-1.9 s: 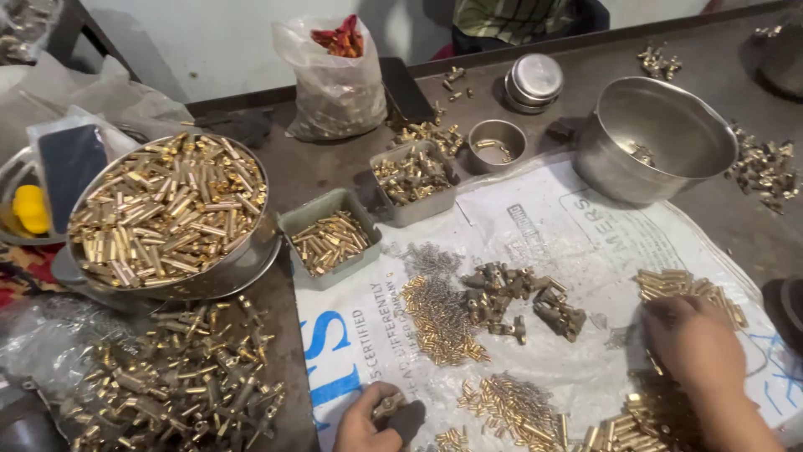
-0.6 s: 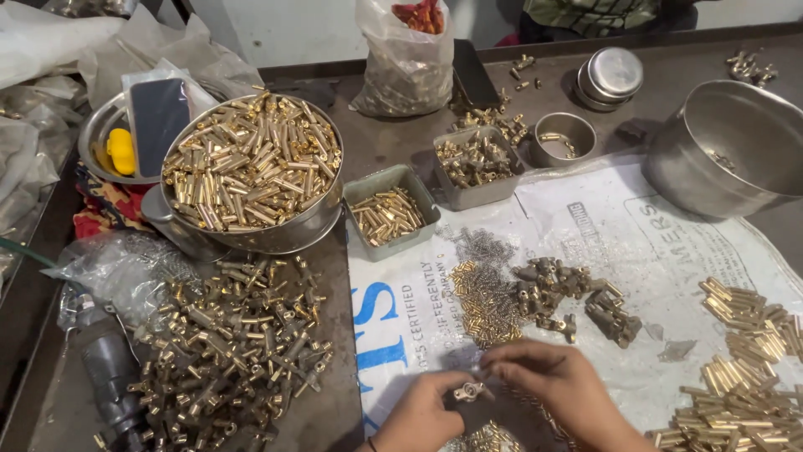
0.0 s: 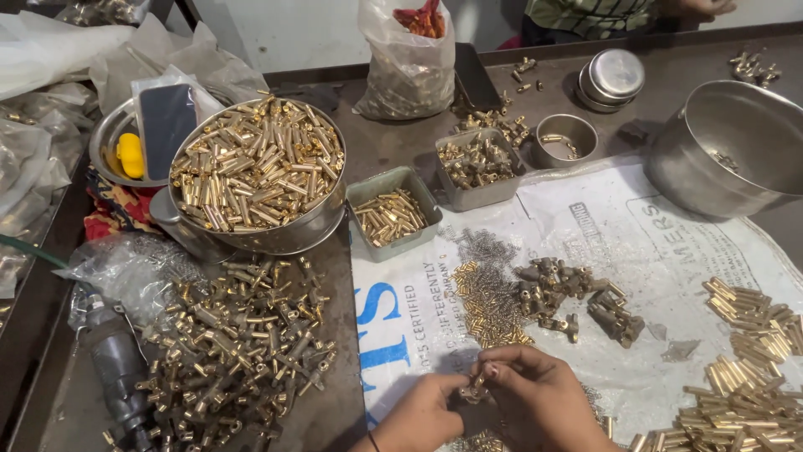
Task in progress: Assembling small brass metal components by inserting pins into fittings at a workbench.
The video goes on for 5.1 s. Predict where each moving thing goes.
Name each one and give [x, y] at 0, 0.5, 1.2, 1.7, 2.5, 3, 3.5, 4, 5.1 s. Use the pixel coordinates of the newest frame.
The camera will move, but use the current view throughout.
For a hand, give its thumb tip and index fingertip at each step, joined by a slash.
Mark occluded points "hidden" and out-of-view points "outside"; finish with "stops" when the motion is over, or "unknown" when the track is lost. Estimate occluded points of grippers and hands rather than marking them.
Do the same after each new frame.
handful of brass T-fittings: [473, 392] [459, 421] [459, 407] [453, 394] [451, 377] [450, 367] [460, 377] [453, 377] [455, 382]
left hand: [472, 421]/[489, 400] [466, 383]/[473, 404] [465, 367]/[470, 406] [445, 364]/[462, 373] [466, 365]/[460, 408] [473, 389]/[475, 361] [473, 400]/[479, 370] [480, 392]/[487, 380] [470, 400]/[476, 379]
right hand: [495, 369]/[485, 360] [480, 402]/[471, 371] [505, 372]/[508, 360] [477, 390]/[475, 377] [558, 331]/[566, 315] [524, 352]/[514, 328] [493, 369]/[483, 357] [548, 349]/[541, 334] [496, 375]/[486, 364]

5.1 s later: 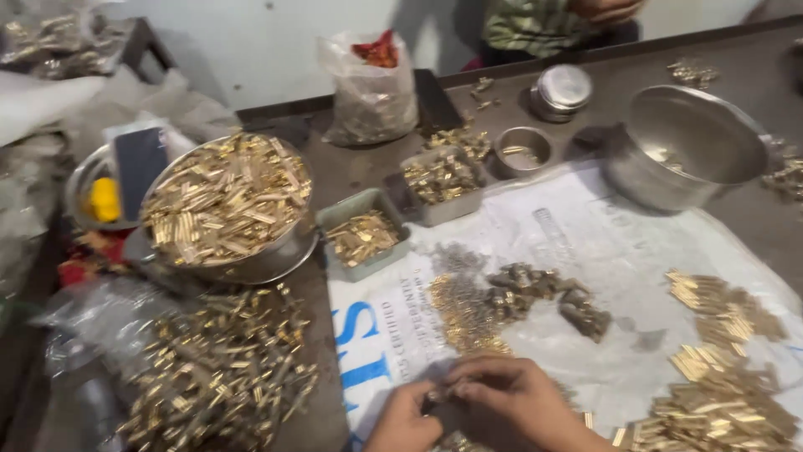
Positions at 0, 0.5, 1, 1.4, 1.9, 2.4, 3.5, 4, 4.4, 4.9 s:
handful of brass T-fittings: [437, 397] [446, 407] [424, 423] [426, 403] [428, 427] [426, 432] [444, 385] [445, 387] [432, 380] [443, 394]
left hand: [452, 413]/[457, 392] [452, 428]/[464, 408] [441, 379]/[452, 403] [429, 368]/[445, 394] [422, 378]/[441, 381] [445, 384]/[453, 413] [439, 404]/[458, 376] [452, 399]/[452, 384] [453, 390]/[449, 384] [461, 411]/[468, 403]
right hand: [470, 385]/[461, 375] [466, 399]/[463, 389] [491, 397]/[481, 380] [476, 388]/[470, 372] [444, 404]/[445, 389] [582, 338]/[588, 310] [558, 329]/[563, 317] [517, 392]/[521, 376] [517, 389]/[522, 370] [482, 400]/[476, 388]

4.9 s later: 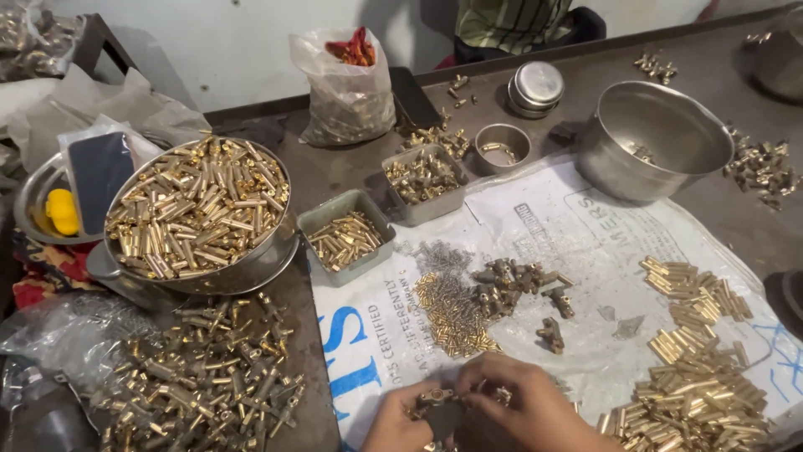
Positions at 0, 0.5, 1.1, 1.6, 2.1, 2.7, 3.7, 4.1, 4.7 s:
left hand: [454, 415]/[459, 406] [453, 406]/[454, 410] [452, 408]/[457, 399] [453, 406]/[457, 395] [458, 420]/[465, 395] [450, 409]/[439, 375] [454, 416]/[463, 399] [453, 418]/[461, 394] [444, 422]/[445, 394]
right hand: [474, 403]/[468, 391] [472, 412]/[465, 389] [477, 393]/[473, 377] [474, 403]/[468, 377] [463, 401]/[465, 387] [478, 394]/[473, 382] [479, 394]/[471, 371] [462, 413]/[445, 382] [454, 407]/[443, 390]

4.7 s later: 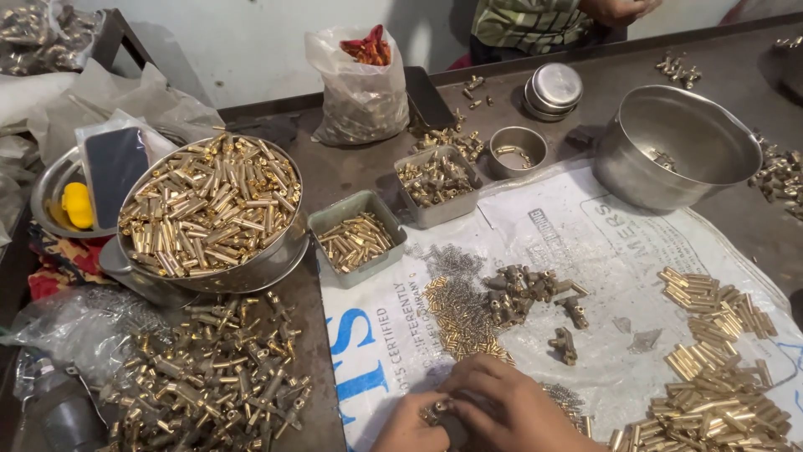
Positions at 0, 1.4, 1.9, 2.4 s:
handful of brass T-fittings: [438, 411] [455, 418] [456, 410] [456, 387]
left hand: [448, 426]/[451, 398] [466, 423]/[469, 383] [463, 417]/[469, 395] [469, 416]/[470, 379]
right hand: [460, 412]/[450, 394] [472, 424]/[459, 396] [484, 396]/[482, 385] [510, 360]/[489, 372]

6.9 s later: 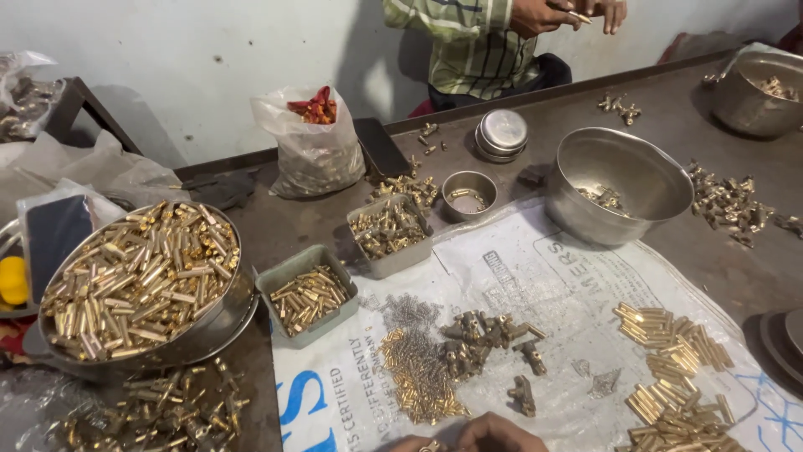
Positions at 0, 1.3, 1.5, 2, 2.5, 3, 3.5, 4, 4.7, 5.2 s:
right hand: [462, 439]/[469, 435] outside outside outside [673, 362]/[675, 350] [564, 433]/[560, 412] outside outside outside outside

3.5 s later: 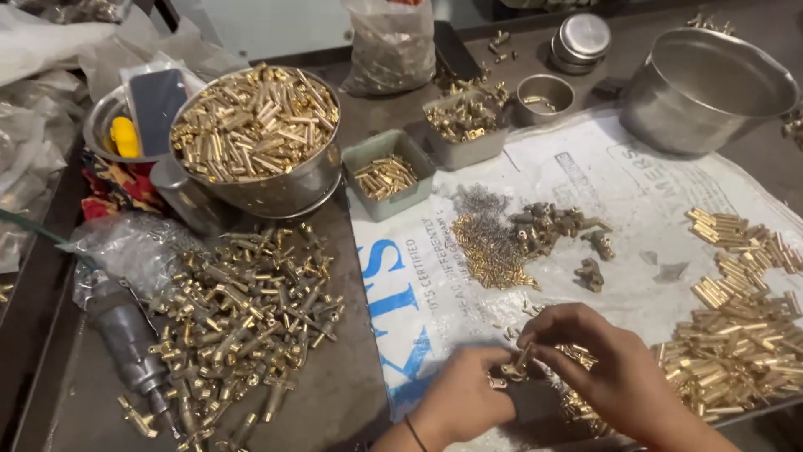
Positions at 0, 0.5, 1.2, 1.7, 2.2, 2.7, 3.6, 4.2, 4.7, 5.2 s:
handful of brass T-fittings: [509, 373] [461, 348] [462, 372] [469, 380] hidden hidden hidden hidden hidden hidden
dark brass T-fitting: [590, 274] [590, 274] [590, 274] [590, 274] [544, 322] [500, 369] [497, 353] [437, 319] [477, 337] [510, 370]
left hand: [519, 391]/[525, 371] [458, 315]/[479, 326] [465, 311]/[478, 329] [472, 334]/[480, 340] [306, 297]/[276, 258] [524, 375]/[511, 352] [492, 375]/[496, 342] [462, 338]/[465, 312] [500, 355]/[503, 336] [510, 394]/[523, 364]
right hand: [540, 362]/[537, 329] [515, 331]/[508, 317] [492, 359]/[492, 337] [499, 356]/[505, 343] [585, 289]/[584, 270] [635, 293]/[637, 278] [527, 358]/[520, 334] [612, 340]/[622, 335] [593, 338]/[593, 324] [533, 358]/[528, 345]

